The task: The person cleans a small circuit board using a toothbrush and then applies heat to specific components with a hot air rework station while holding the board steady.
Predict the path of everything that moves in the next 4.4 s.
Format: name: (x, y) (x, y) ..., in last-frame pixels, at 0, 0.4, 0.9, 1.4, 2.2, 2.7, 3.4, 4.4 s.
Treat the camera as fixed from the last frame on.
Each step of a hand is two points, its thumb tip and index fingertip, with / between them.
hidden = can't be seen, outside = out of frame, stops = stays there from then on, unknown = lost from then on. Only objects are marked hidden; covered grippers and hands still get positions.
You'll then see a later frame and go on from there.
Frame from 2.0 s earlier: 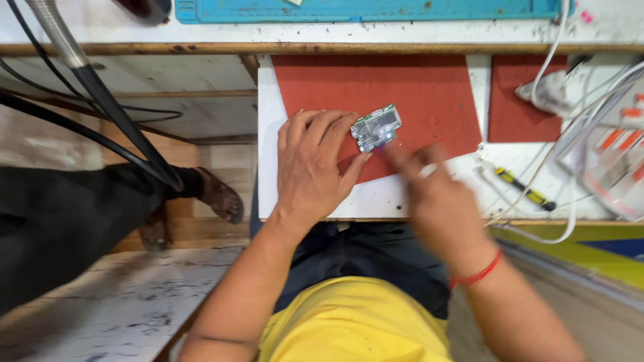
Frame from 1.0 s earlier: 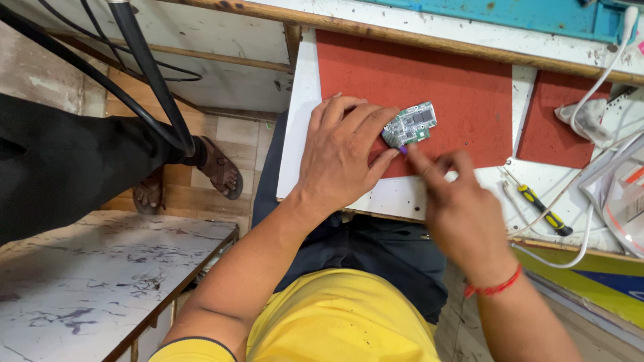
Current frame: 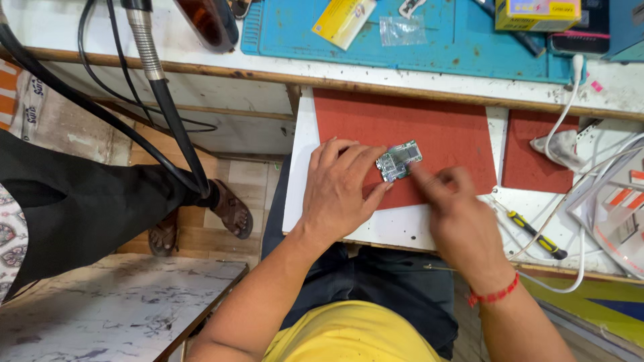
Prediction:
small green circuit board: (399, 161) (406, 160) (410, 167) (411, 170) (407, 176) (403, 169) stops
purple toothbrush: (411, 166) (396, 180) (408, 171) (408, 178) (417, 176) (424, 160) (421, 161) (400, 151)
left hand: (386, 188)/(383, 151) (388, 189)/(387, 151) (393, 195)/(391, 156) (396, 198)/(391, 159) (393, 204)/(390, 165) (392, 195)/(388, 158) (390, 194)/(386, 155) (397, 190)/(382, 146)
right hand: (437, 203)/(416, 166) (428, 224)/(406, 188) (425, 206)/(413, 181) (427, 215)/(412, 184) (441, 215)/(425, 174) (452, 197)/(432, 159) (452, 202)/(427, 166) (434, 190)/(410, 155)

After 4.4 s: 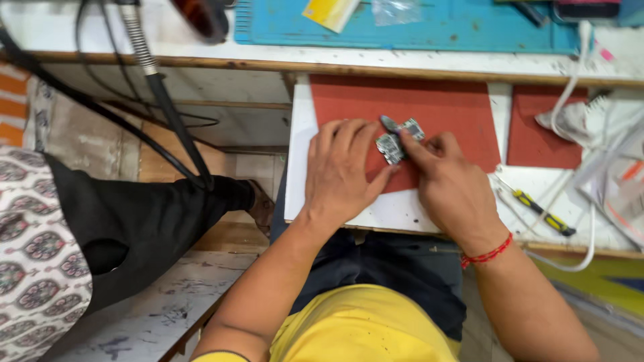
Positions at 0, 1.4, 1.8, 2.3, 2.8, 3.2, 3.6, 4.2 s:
small green circuit board: (396, 144) (406, 136) (400, 141) (400, 138) (400, 137) (401, 144) (406, 143) (409, 129)
purple toothbrush: (395, 130) (409, 164) (420, 132) (419, 137) (430, 143) (419, 148) (402, 160) (425, 124)
left hand: (394, 169)/(376, 124) (394, 170)/(379, 137) (395, 172)/(380, 137) (394, 170)/(380, 137) (395, 169)/(380, 135) (395, 167)/(377, 128) (397, 169)/(381, 138) (395, 175)/(381, 137)
right hand: (431, 167)/(406, 133) (451, 203)/(418, 168) (451, 169)/(424, 133) (453, 181)/(426, 142) (462, 185)/(435, 144) (454, 188)/(425, 149) (436, 192)/(409, 163) (453, 159)/(431, 126)

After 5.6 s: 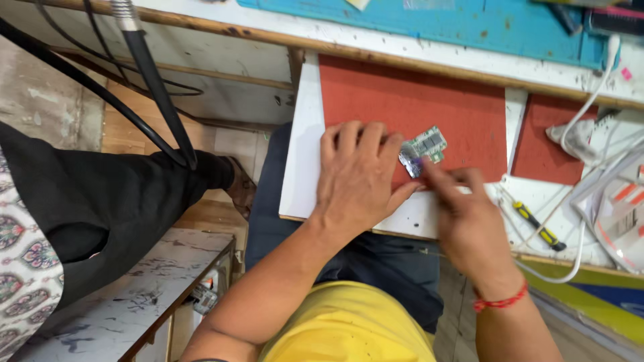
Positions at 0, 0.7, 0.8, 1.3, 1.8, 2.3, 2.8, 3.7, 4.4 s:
small green circuit board: (424, 148) (413, 134) (412, 136) (392, 136) (392, 134) (393, 135) stops
purple toothbrush: (418, 162) (349, 145) (377, 148) (358, 141) (366, 152) (354, 136) (367, 142) (386, 158) (367, 139)
left hand: (417, 186)/(400, 137) (375, 155)/(385, 161) (383, 161)/(384, 173) (328, 165)/(350, 145) (338, 169)/(355, 152) (328, 173)/(354, 144) (343, 169)/(361, 141) (354, 174)/(376, 152) (344, 175)/(366, 151)
right hand: (442, 200)/(427, 165) (401, 178)/(411, 122) (425, 157)/(440, 90) (413, 154)/(405, 122) (416, 147)/(409, 118) (417, 148)/(410, 120) (416, 151)/(413, 125) (416, 152)/(415, 123) (421, 151)/(420, 125)

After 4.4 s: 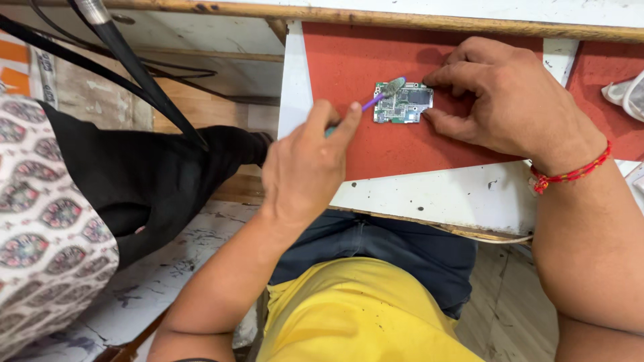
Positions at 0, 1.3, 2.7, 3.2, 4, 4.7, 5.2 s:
small green circuit board: (402, 103) (402, 98) (400, 101) (399, 101) (386, 90) (409, 93) (455, 85)
purple toothbrush: (367, 105) (357, 104) (355, 104) (361, 111) (358, 98) (428, 97) (449, 102)
left hand: (345, 146)/(367, 118) (333, 145)/(353, 115) (335, 149)/(352, 112) (337, 151)/(352, 116) (364, 128)/(375, 111) (396, 127)/(381, 81) (394, 129)/(389, 82)
right hand: (433, 113)/(431, 82) (434, 110)/(430, 79) (434, 111)/(430, 80) (433, 111)/(431, 81) (394, 156)/(387, 118) (482, 130)/(440, 103) (490, 113)/(460, 101)

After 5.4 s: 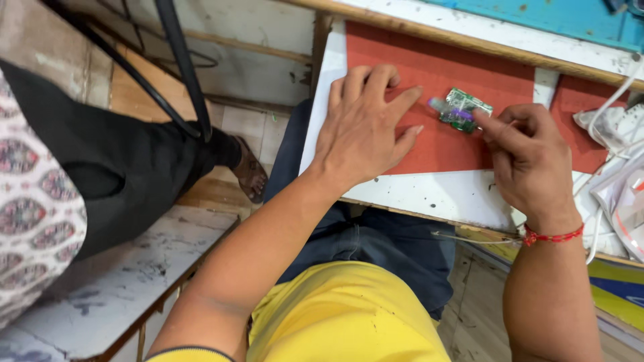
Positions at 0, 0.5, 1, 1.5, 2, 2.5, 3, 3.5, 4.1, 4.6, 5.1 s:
small green circuit board: (465, 109) (436, 115) (436, 121) (435, 121) (433, 126) (433, 126) (432, 127) (432, 123) (429, 117) (428, 127) (423, 127)
purple toothbrush: (465, 116) (448, 109) (458, 112) (464, 111) (462, 120) (467, 121) (456, 126) (445, 137) (426, 145) (444, 125) (443, 128)
left hand: (417, 135)/(416, 96) (424, 146)/(412, 83) (424, 146)/(417, 87) (424, 145)/(421, 105) (424, 148)/(418, 107) (421, 152)/(412, 112) (418, 151)/(413, 114) (410, 166)/(410, 122) (412, 149)/(410, 101) (415, 153)/(409, 111) (410, 151)/(403, 111)
right hand: (495, 138)/(478, 121) (452, 139)/(456, 107) (469, 130)/(467, 102) (512, 138)/(476, 113) (491, 154)/(472, 122) (472, 160)/(469, 122) (465, 168)/(460, 129) (459, 186)/(449, 144) (452, 192)/(436, 153) (471, 174)/(457, 134) (464, 172)/(452, 132)

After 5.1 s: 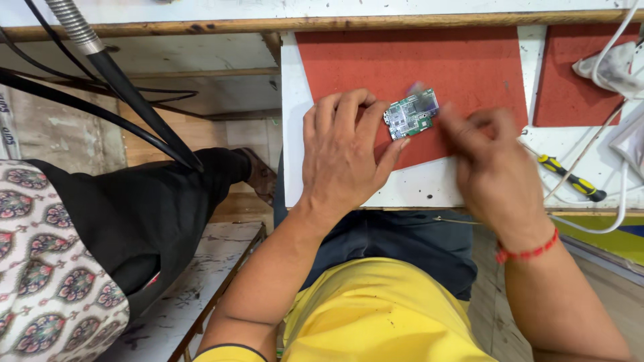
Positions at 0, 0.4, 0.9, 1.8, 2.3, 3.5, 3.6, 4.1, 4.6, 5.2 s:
small green circuit board: (411, 115) (413, 113) (410, 117) (414, 113) (412, 117) (415, 122) (417, 119) (416, 117) (423, 134) (406, 134)
purple toothbrush: (434, 109) (417, 126) (436, 114) (426, 111) (444, 104) (445, 109) (415, 144) (433, 130) (447, 127) (463, 156)
left hand: (402, 143)/(384, 104) (403, 142)/(382, 103) (400, 148)/(380, 109) (401, 147)/(385, 108) (406, 143)/(386, 103) (407, 153)/(388, 116) (406, 150)/(386, 113) (403, 152)/(385, 117) (403, 150)/(385, 113) (421, 158)/(389, 119)
right hand: (466, 151)/(443, 112) (460, 163)/(427, 128) (466, 154)/(445, 113) (469, 155)/(440, 115) (476, 148)/(452, 104) (482, 143)/(454, 106) (457, 178)/(421, 146) (474, 169)/(445, 130) (471, 169)/(451, 123) (485, 201)/(466, 157)

